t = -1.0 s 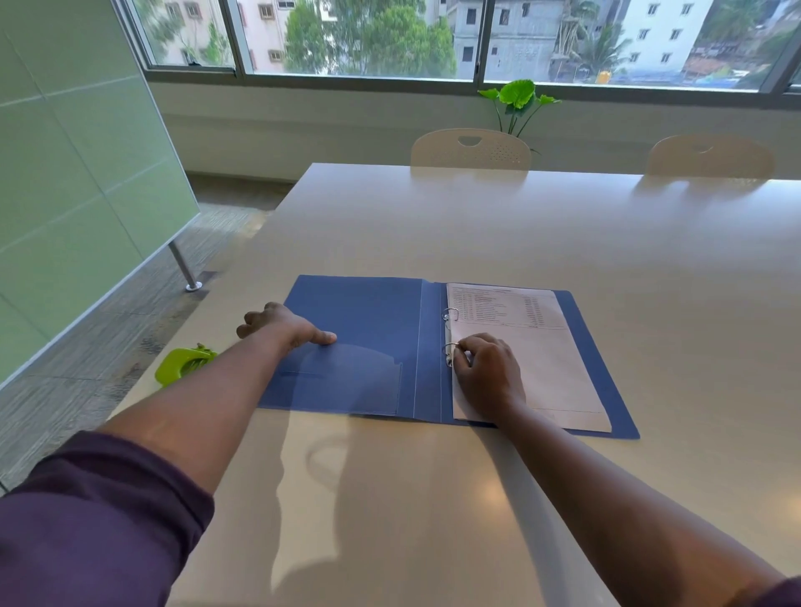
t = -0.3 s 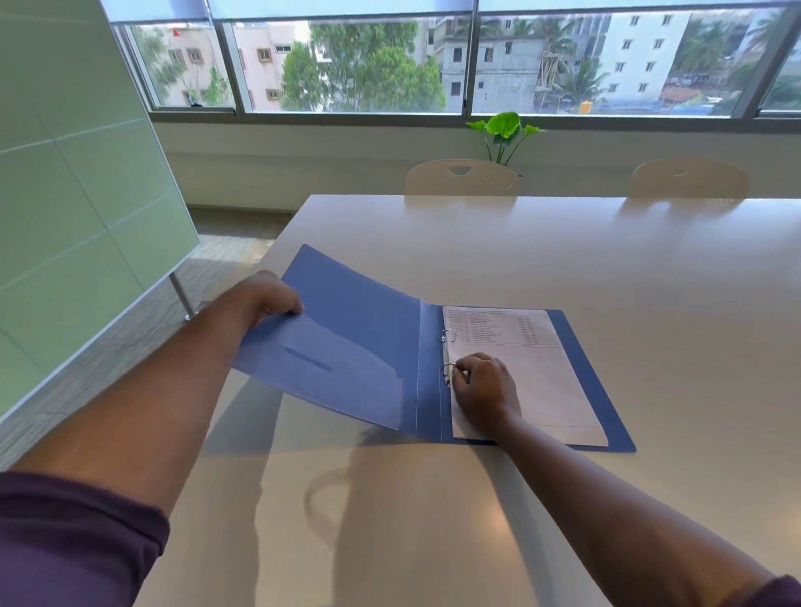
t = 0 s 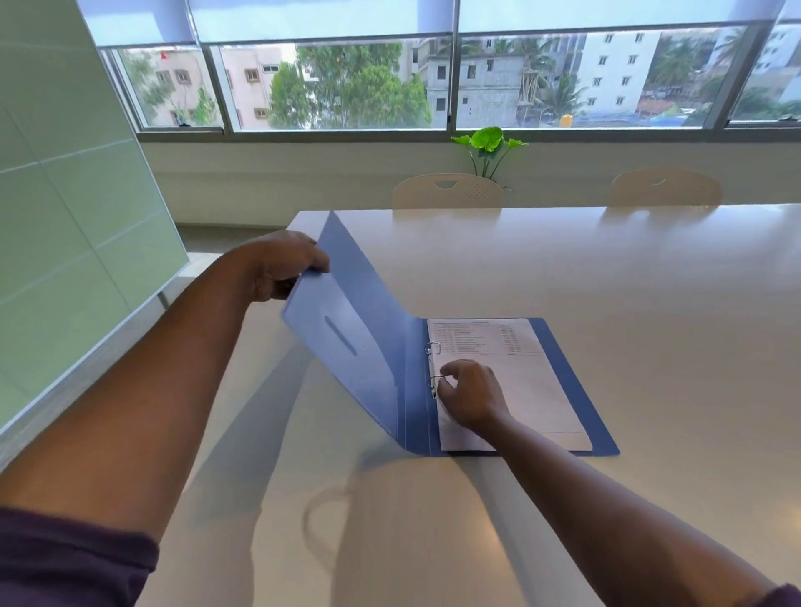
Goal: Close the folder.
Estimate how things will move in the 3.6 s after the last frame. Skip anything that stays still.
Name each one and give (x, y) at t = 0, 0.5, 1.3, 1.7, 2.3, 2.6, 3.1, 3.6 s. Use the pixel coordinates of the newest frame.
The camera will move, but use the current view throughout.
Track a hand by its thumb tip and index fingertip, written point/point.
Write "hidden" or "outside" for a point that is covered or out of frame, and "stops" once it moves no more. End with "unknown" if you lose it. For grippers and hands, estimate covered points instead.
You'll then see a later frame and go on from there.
blue ring binder folder: (419, 373) (468, 346) (502, 379) (484, 377) (405, 381) (411, 382) (416, 379) (416, 376)
left hand: (323, 272)/(330, 268) (470, 288)/(461, 293) (466, 369)/(434, 354) (437, 350)/(430, 357) (375, 362)/(334, 324) (381, 363)/(357, 333) (401, 365)/(397, 337) (406, 361)/(399, 328)
right hand: (443, 381)/(440, 377) (534, 277)/(497, 298) (542, 379)/(577, 389) (522, 374)/(548, 380) (432, 373)/(473, 365) (439, 375)/(482, 369) (439, 368)/(452, 340) (432, 360)/(443, 331)

